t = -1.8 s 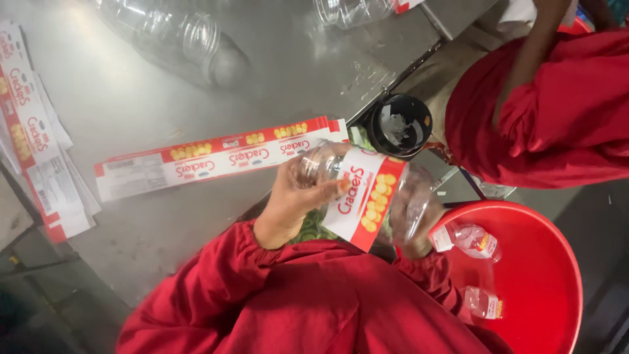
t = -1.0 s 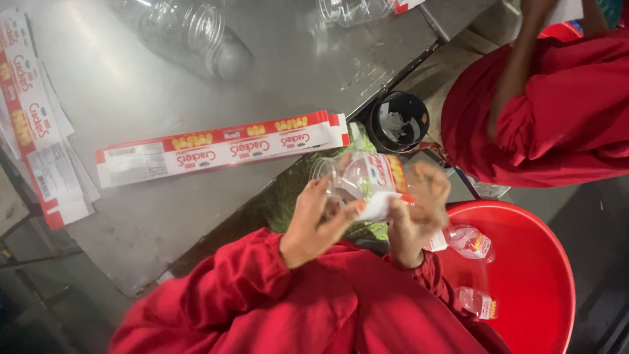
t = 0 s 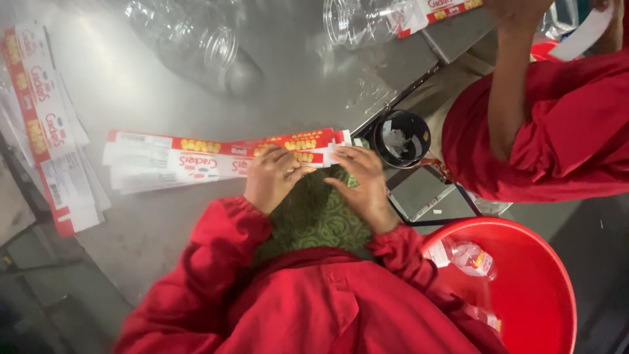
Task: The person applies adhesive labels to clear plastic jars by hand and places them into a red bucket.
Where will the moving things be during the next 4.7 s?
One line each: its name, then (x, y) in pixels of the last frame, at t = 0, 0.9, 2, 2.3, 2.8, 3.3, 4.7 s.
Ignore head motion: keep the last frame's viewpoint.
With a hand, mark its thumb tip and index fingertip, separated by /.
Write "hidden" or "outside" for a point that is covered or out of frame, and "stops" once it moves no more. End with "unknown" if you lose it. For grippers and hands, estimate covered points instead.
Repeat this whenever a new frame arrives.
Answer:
red and white Crackers label: (224, 157) (345, 188) (330, 202) (342, 198) (340, 250) (339, 188) (326, 208)
left hand: (306, 168)/(294, 167) (334, 204)/(340, 199) (326, 194)/(327, 189) (335, 198)/(333, 194) (339, 224)/(341, 211) (315, 197)/(309, 184) (321, 200)/(322, 197)
right hand: (329, 179)/(335, 156) (344, 208)/(346, 194) (389, 181)/(381, 184) (342, 220)/(342, 193) (330, 237)/(335, 233) (364, 210)/(363, 206) (340, 192)/(337, 193)

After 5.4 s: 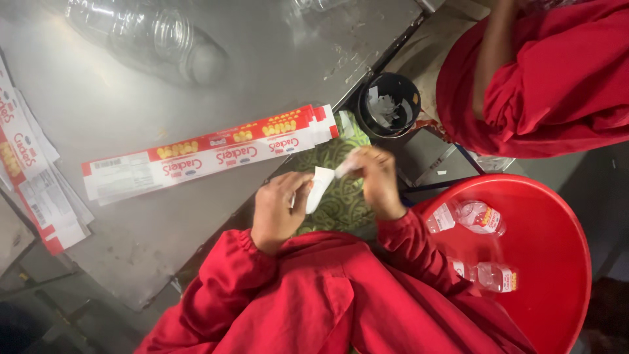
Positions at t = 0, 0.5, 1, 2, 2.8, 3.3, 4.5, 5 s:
clear plastic jar: (140, 27) (140, 27) (140, 27) (283, 136) (329, 234) (355, 216) (353, 200) (377, 196)
red and white Crackers label: (318, 189) (305, 186) (362, 184) (507, 184) (332, 253) (357, 223) (363, 198) (398, 191)
left hand: (308, 186)/(313, 179) (296, 181)/(294, 173) (326, 171)/(320, 162) (293, 145)/(257, 77) (322, 239)/(325, 215) (334, 226)/(341, 184) (342, 215)/(326, 165) (360, 221)/(346, 192)
right hand: (353, 158)/(349, 164) (399, 134)/(407, 118) (391, 177)/(389, 173) (558, 177)/(557, 176) (341, 236)/(351, 226) (380, 210)/(381, 189) (366, 213)/(378, 207) (411, 201)/(415, 161)

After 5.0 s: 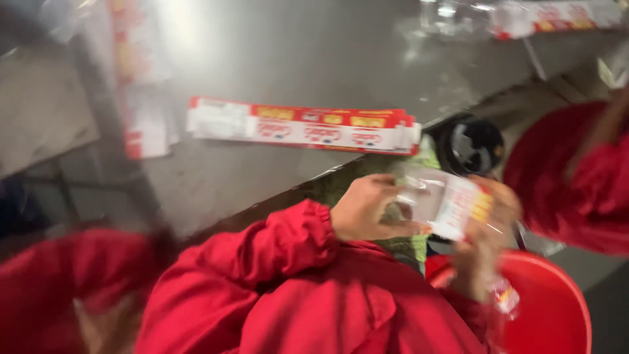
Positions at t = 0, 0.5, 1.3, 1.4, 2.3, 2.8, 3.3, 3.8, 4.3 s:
red and white Crackers label: (303, 126) (287, 126) (497, 128) (431, 122) (378, 128) (383, 131) (402, 141) (403, 198) (385, 165)
left hand: (416, 222)/(412, 192) (346, 137)/(349, 123) (351, 143)/(358, 120) (367, 160)/(372, 127) (361, 191)/(365, 189) (377, 188)/(381, 185) (387, 178)/(387, 174) (403, 206)/(414, 183) (327, 140)/(318, 136)
right hand: (471, 222)/(484, 188) (434, 217)/(436, 195) (566, 175)/(561, 177) (475, 192)/(480, 189) (373, 198)/(374, 188) (382, 188)/(387, 177) (426, 189)/(415, 179) (401, 205)/(401, 202) (441, 196)/(438, 191)

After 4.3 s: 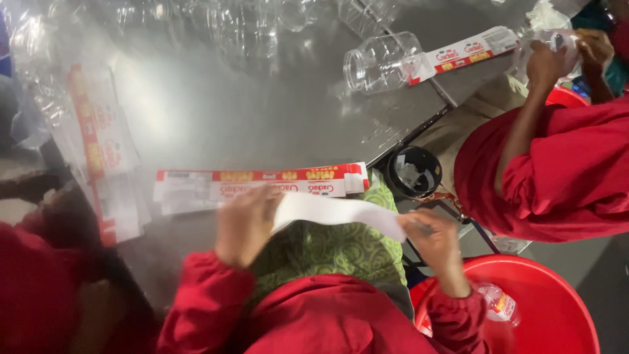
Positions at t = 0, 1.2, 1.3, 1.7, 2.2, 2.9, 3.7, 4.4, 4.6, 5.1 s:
clear plastic jar: (385, 63) (385, 63) (385, 63) (385, 63) (373, 64) (304, 144) stops
red and white Crackers label: (334, 209) (330, 234) (330, 233) (305, 187) (303, 179) (291, 149) (298, 172) (297, 188) (302, 188) (328, 224)
clear plastic jar: hidden hidden hidden hidden hidden hidden (306, 9) (354, 110) stops
left hand: (281, 198)/(273, 196) (326, 223)/(324, 222) (324, 219)/(321, 221) (296, 156)/(302, 153) (296, 150)/(301, 150) (284, 130)/(289, 132) (288, 147)/(294, 145) (288, 163)/(293, 162) (285, 163)/(290, 162) (322, 216)/(325, 211)
right hand: (400, 225)/(397, 220) (421, 176)/(417, 197) (420, 160)/(426, 175) (436, 147)/(443, 129) (408, 50)/(416, 37) outside (331, 42)/(326, 2) (381, 166)/(372, 146) (364, 157)/(392, 121) (333, 262)/(336, 241)

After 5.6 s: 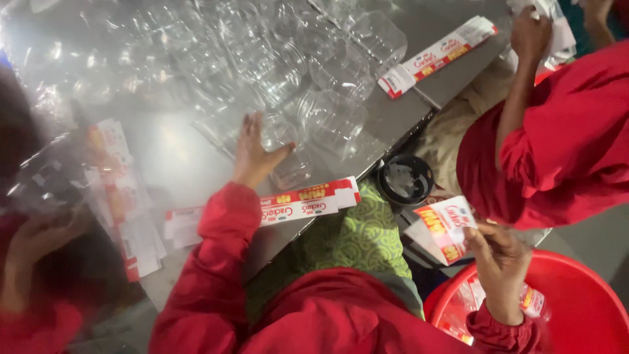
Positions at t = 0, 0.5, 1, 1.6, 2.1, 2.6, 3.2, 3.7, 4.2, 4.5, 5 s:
clear plastic jar: (285, 152) (332, 240) (339, 240) (357, 219) (358, 211) (365, 221) (441, 281) (523, 347) stops
red and white Crackers label: (444, 229) (429, 237) (343, 249) (355, 224) (365, 218) (374, 219) (446, 279) (529, 347) stops
red and white Crackers label: (263, 209) (263, 209) (263, 209) (263, 209) (263, 209) (263, 209) (263, 209) (252, 215) (363, 180) (397, 202) (330, 240)
left hand: (292, 143)/(258, 106) (327, 235)/(318, 216) (322, 247)/(337, 215) (331, 206)/(331, 184) (342, 228)/(336, 190) (357, 240)/(350, 203) (305, 216)/(302, 196) (307, 209)/(298, 208) (293, 206)/(301, 191) (339, 245)/(342, 214) (325, 233)/(331, 228)
right hand: (473, 232)/(472, 225) (451, 226)/(452, 227) (391, 224)/(397, 215) (384, 245)/(383, 235) (358, 258)/(360, 252) (382, 225)/(416, 196) (439, 243)/(444, 212) (344, 194)/(354, 155) (441, 171)/(445, 167) (366, 239)/(363, 232) (346, 218)/(342, 220)

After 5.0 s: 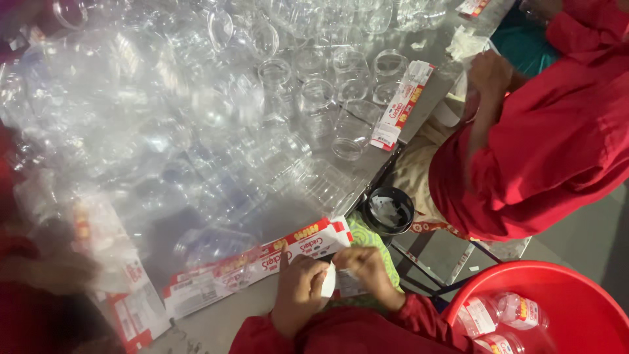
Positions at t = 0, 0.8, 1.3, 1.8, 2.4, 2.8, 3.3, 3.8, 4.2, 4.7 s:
red and white Crackers label: (329, 279) (323, 255) (337, 282) (311, 250) (310, 277) (306, 287) (306, 263) (314, 247) (381, 245) (482, 229)
left hand: (322, 274)/(327, 268) (302, 261)/(296, 255) (335, 285)/(333, 261) (308, 273)/(296, 254) (314, 274)/(318, 267) (311, 272)/(310, 268) (304, 260)/(303, 254) (313, 246)/(309, 239) (250, 154)/(195, 147) (319, 259)/(311, 230)
right hand: (340, 255)/(337, 257) (347, 253)/(341, 249) (341, 281)/(341, 279) (377, 252)/(372, 248) (331, 254)/(329, 257) (320, 274)/(320, 263) (381, 195)/(379, 204) (321, 284)/(321, 276) (416, 239)/(417, 236) (537, 225)/(528, 233)

